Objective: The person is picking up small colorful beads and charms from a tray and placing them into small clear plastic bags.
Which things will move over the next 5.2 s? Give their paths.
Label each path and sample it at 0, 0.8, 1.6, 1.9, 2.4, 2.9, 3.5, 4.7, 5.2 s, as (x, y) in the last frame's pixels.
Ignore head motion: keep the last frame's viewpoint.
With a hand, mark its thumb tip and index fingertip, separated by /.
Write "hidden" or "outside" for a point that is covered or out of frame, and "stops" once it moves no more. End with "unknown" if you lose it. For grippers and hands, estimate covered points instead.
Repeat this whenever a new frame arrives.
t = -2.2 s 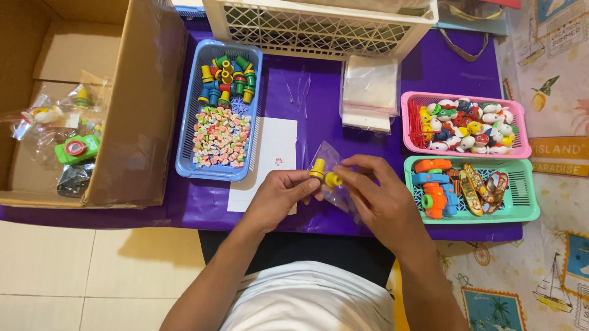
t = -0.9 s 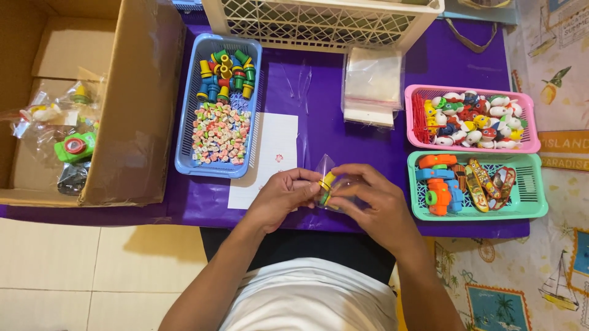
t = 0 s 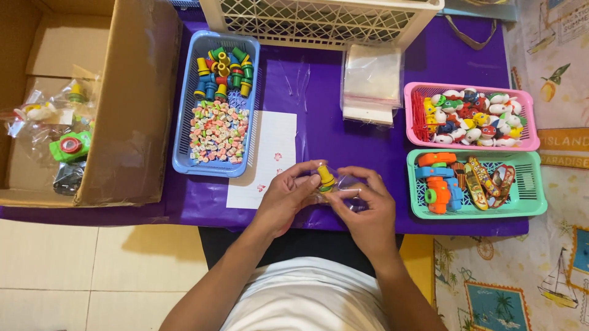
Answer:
clear plastic bag with yellow toy stamps: (333, 184) (321, 165) (335, 183) (338, 199) (343, 197) (337, 203) (338, 202) (338, 201) (342, 193)
left hand: (320, 177)/(323, 166) (314, 172)/(314, 165) (318, 178)/(311, 173) (320, 182)/(317, 181) (325, 185)/(323, 174) (316, 200)/(328, 187) (314, 202)/(325, 187) (316, 205)/(326, 188) (315, 208)/(325, 189)
right hand: (326, 195)/(333, 195) (345, 196)/(350, 169) (362, 181)/(361, 182) (367, 188)/(365, 191) (364, 187)/(372, 181) (329, 171)/(324, 169) (327, 163)/(324, 162) (332, 158)/(334, 159) (431, 138)/(433, 137)

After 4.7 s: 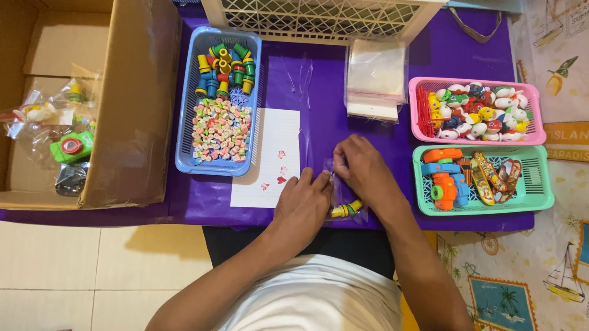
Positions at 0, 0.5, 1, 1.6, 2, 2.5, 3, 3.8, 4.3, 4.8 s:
left hand: (321, 204)/(331, 187) (321, 207)/(331, 187) (332, 187)/(333, 175) (326, 186)/(327, 178) (331, 179)/(326, 161) (324, 181)/(326, 169) (329, 179)/(328, 169) (326, 182)/(327, 170) (329, 180)/(322, 162) (316, 183)/(311, 156)
right hand: (337, 156)/(339, 157) (438, 135)/(440, 134) (335, 104)/(337, 105) (324, 63)/(307, 55) (325, 70)/(319, 55) (320, 84)/(307, 57) (335, 91)/(317, 57) (326, 83)/(330, 35) (358, 118)/(365, 113) (360, 183)/(375, 177)

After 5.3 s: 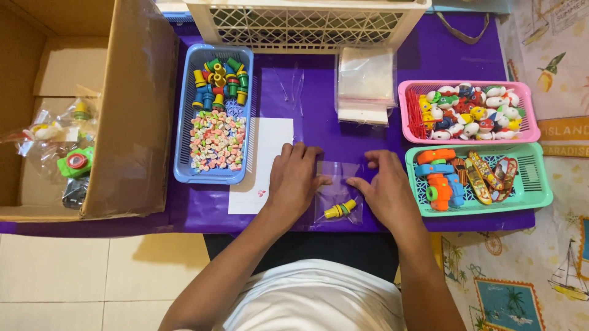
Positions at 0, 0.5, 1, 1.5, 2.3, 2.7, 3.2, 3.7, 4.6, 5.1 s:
left hand: (330, 180)/(319, 152) (328, 177)/(324, 156) (328, 179)/(324, 166) (329, 181)/(333, 163) (325, 179)/(328, 169) (317, 180)/(323, 177) (317, 180)/(322, 179) (320, 183)/(322, 181) (318, 188)/(319, 183) (318, 194)/(322, 185)
right hand: (351, 180)/(368, 158) (352, 184)/(360, 164) (351, 183)/(357, 168) (353, 186)/(356, 153) (350, 180)/(346, 172) (355, 180)/(344, 175) (354, 182)/(344, 178) stops

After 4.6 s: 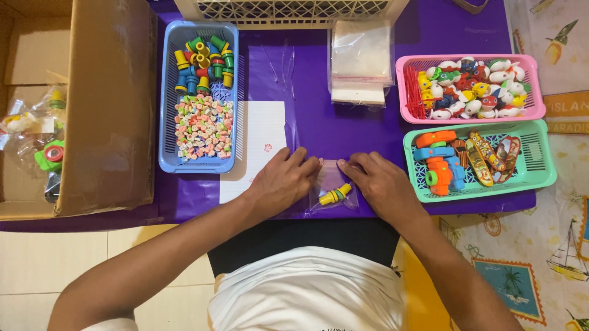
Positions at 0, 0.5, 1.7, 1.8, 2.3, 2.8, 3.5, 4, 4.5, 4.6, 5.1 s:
left hand: (312, 174)/(313, 168) (312, 180)/(316, 170) (300, 192)/(316, 177) (302, 190)/(316, 177) (300, 189)/(314, 176) (294, 183)/(304, 170) (308, 189)/(318, 177) (302, 193)/(316, 177) (300, 189)/(315, 172) stops
right hand: (352, 172)/(340, 166) (354, 171)/(342, 165) (367, 179)/(339, 161) (361, 181)/(331, 174) (374, 186)/(347, 172) (371, 184)/(349, 170) (366, 182)/(338, 173) (381, 179)/(362, 169) (367, 173)/(338, 169) stops

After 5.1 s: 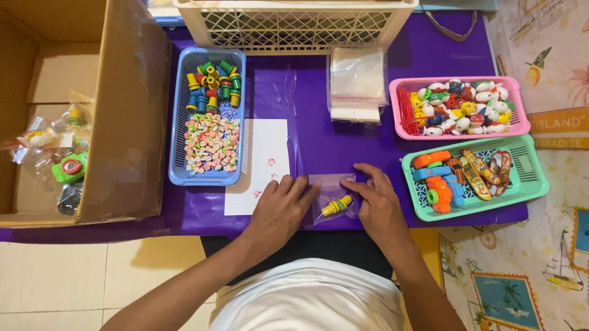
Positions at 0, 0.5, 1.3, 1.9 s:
clear plastic bag with yellow toy stamps: (335, 199) (333, 198) (326, 192) (320, 186)
left hand: (303, 201)/(316, 188) (316, 193)/(314, 171) (322, 186)/(324, 181) (303, 180)/(307, 171)
right hand: (367, 187)/(341, 183) (348, 180)/(348, 174) (336, 187)/(339, 164) (336, 181)/(341, 164)

